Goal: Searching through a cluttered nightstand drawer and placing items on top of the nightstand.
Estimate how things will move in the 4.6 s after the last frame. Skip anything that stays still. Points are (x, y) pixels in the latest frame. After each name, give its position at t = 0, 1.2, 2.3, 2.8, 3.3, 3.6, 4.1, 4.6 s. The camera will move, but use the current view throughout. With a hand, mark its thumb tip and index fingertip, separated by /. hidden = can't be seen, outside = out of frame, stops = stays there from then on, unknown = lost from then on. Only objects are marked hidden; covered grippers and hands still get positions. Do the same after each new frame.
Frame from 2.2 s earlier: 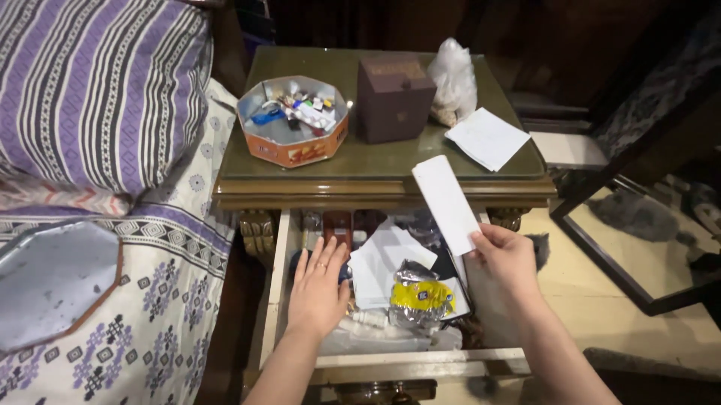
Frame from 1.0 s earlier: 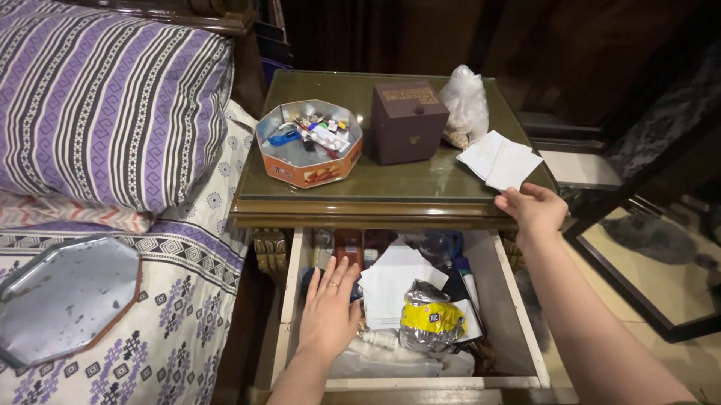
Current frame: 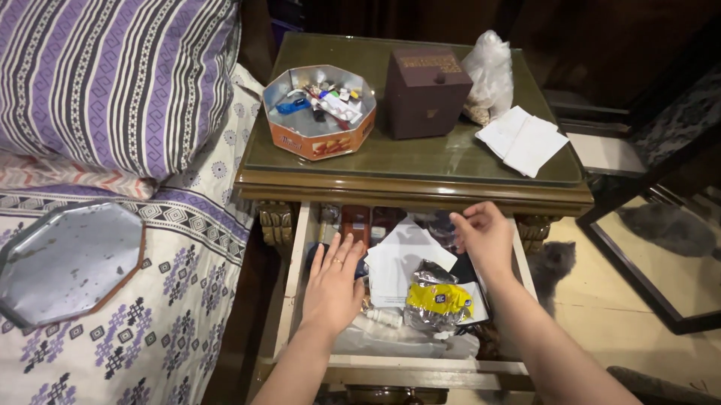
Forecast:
fanned white paper sheets: (407, 252) (405, 250) (395, 250) (412, 250) (425, 254) (441, 236) (510, 167) (517, 147)
right hand: (454, 216)/(465, 216) (439, 262)/(444, 246) (424, 251)/(429, 252) (442, 240)/(441, 244) (461, 245)/(456, 249) (482, 233)/(474, 235) (548, 187)/(541, 185) (551, 165)/(549, 163)

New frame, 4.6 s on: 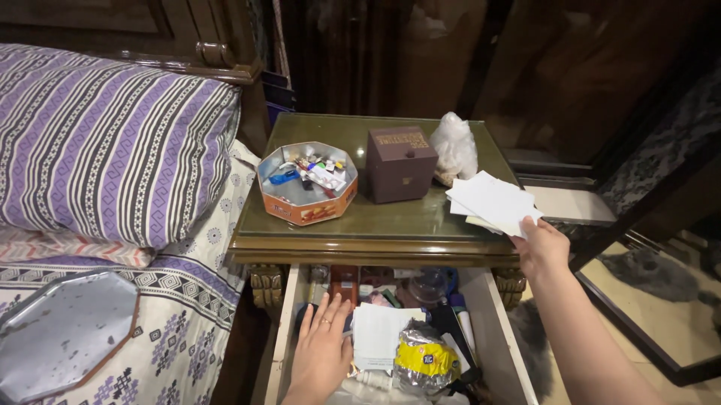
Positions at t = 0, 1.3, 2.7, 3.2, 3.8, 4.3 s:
fanned white paper sheets: (492, 202) (455, 216) stops
stack of handwritten notes: (383, 333) (383, 333) (383, 333) (363, 340) (363, 346) (362, 355)
left hand: (345, 339)/(346, 302) (348, 338)/(348, 302) (320, 337)/(317, 299) stops
right hand: (526, 218)/(525, 216) (507, 237)/(529, 226) (404, 327)/(407, 295) (408, 336)/(409, 303) (408, 331)/(409, 313) (405, 343)/(407, 332)

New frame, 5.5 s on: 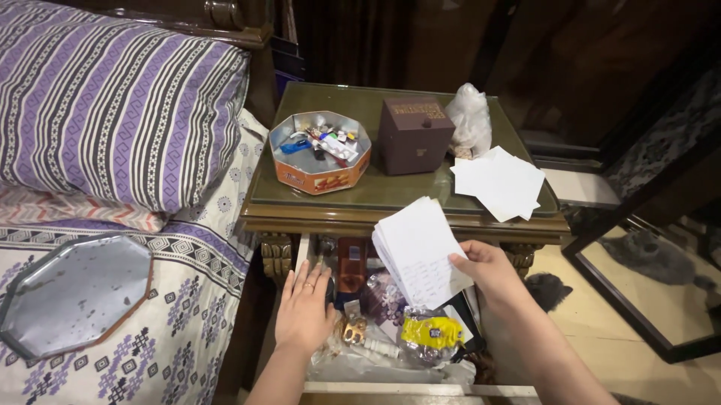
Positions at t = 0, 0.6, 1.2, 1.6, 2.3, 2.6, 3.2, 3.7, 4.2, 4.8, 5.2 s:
stack of handwritten notes: (421, 252) (496, 199) (517, 182) (511, 184) stops
yellow and silver foil packet: (431, 333) (431, 333) (431, 333) (431, 333) (431, 333) (431, 333) (431, 333) (419, 332) (420, 327) (418, 322) (419, 316)
right hand: (452, 257)/(447, 255) (527, 212)/(522, 205) (542, 196)/(539, 195) (537, 192)/(537, 194) (524, 207)/(528, 200) (500, 228)/(502, 220) (424, 307)/(427, 280) (440, 368)/(415, 304) (443, 356)/(422, 310) (441, 350)/(421, 303) (439, 345)/(421, 295)

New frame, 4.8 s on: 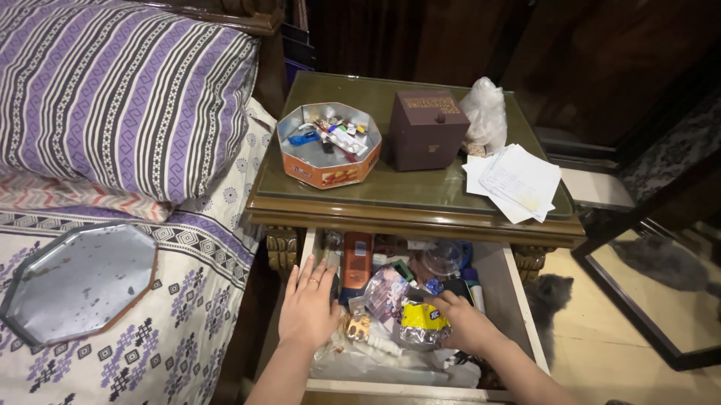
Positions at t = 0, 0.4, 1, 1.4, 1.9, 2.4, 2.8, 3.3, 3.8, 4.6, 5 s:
yellow and silver foil packet: (425, 318) (426, 312) (438, 303) (465, 305) (547, 320) (629, 368) (619, 394) (612, 399) (603, 393) (597, 308) (579, 228)
left hand: (335, 304)/(331, 267) (335, 304)/(331, 267) (336, 306)/(331, 268) (346, 304)/(346, 267) (392, 320)/(395, 275) (451, 348)/(457, 306) (463, 357)/(469, 314) (463, 355)/(467, 315) (459, 355)/(463, 314) (431, 317)/(429, 276) (427, 275)/(424, 235)
right hand: (447, 347)/(427, 299) (445, 342)/(428, 291) (454, 337)/(444, 281) (478, 345)/(475, 284) (542, 360)/(569, 303) (609, 402)/(672, 373) outside/(664, 402) outside outside/(647, 404) (583, 340)/(641, 307) (564, 266)/(620, 226)

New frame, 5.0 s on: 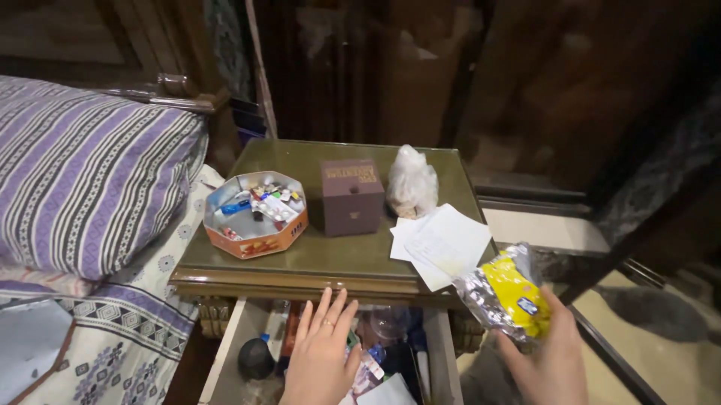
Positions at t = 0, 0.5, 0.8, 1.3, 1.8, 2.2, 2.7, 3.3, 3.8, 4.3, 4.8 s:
yellow and silver foil packet: (506, 292) (437, 243) (421, 227) (416, 201) (418, 181) (419, 187) (410, 195) stops
dark maroon box: (351, 197) (351, 197) (351, 197) (355, 188) (360, 182) (360, 173) (344, 173) stops
left hand: (357, 347)/(352, 303) (354, 309)/(349, 266) (368, 287)/(369, 253) (370, 252)/(369, 227) (377, 254)/(362, 220) (378, 250)/(362, 217) (367, 253)/(360, 222) (305, 324)/(308, 286) (283, 369)/(286, 330) (280, 375)/(283, 337) (278, 380)/(282, 340)
right hand: (497, 333)/(547, 290) (441, 280)/(462, 236) (422, 259)/(436, 225) (418, 229)/(423, 206) (422, 208)/(425, 185) (425, 215)/(435, 187) (415, 218)/(434, 175) (418, 332)/(421, 322) (382, 370)/(383, 353) (376, 376)/(377, 350) (377, 372)/(373, 352)

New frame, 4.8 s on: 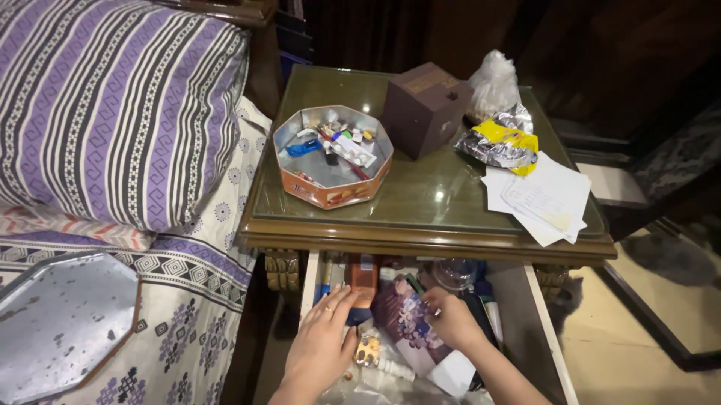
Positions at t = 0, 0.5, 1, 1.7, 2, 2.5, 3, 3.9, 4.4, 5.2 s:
group photograph: (412, 323) (454, 300) (559, 224) (542, 198) (539, 194) (546, 200) stops
small jar with black lid: (334, 305) (334, 305) (334, 305) (334, 305) (334, 305) (334, 305) (334, 312) (337, 311) (348, 311) (435, 260)
left hand: (352, 330)/(352, 292) (354, 332)/(354, 292) (351, 333)/(353, 291) (353, 330)/(352, 291) (350, 330)/(352, 290) (314, 328)/(331, 286) (315, 334)/(332, 283) (323, 331)/(333, 286) (320, 335)/(330, 285) (334, 333)/(340, 294)
right hand: (430, 319)/(424, 300) (479, 296)/(478, 274) (586, 227)/(595, 215) (570, 205)/(577, 203) (559, 209)/(569, 203) (520, 241)/(532, 222) (424, 291)/(421, 272) (332, 328)/(336, 286) (350, 329)/(354, 294) (429, 267)/(445, 232)

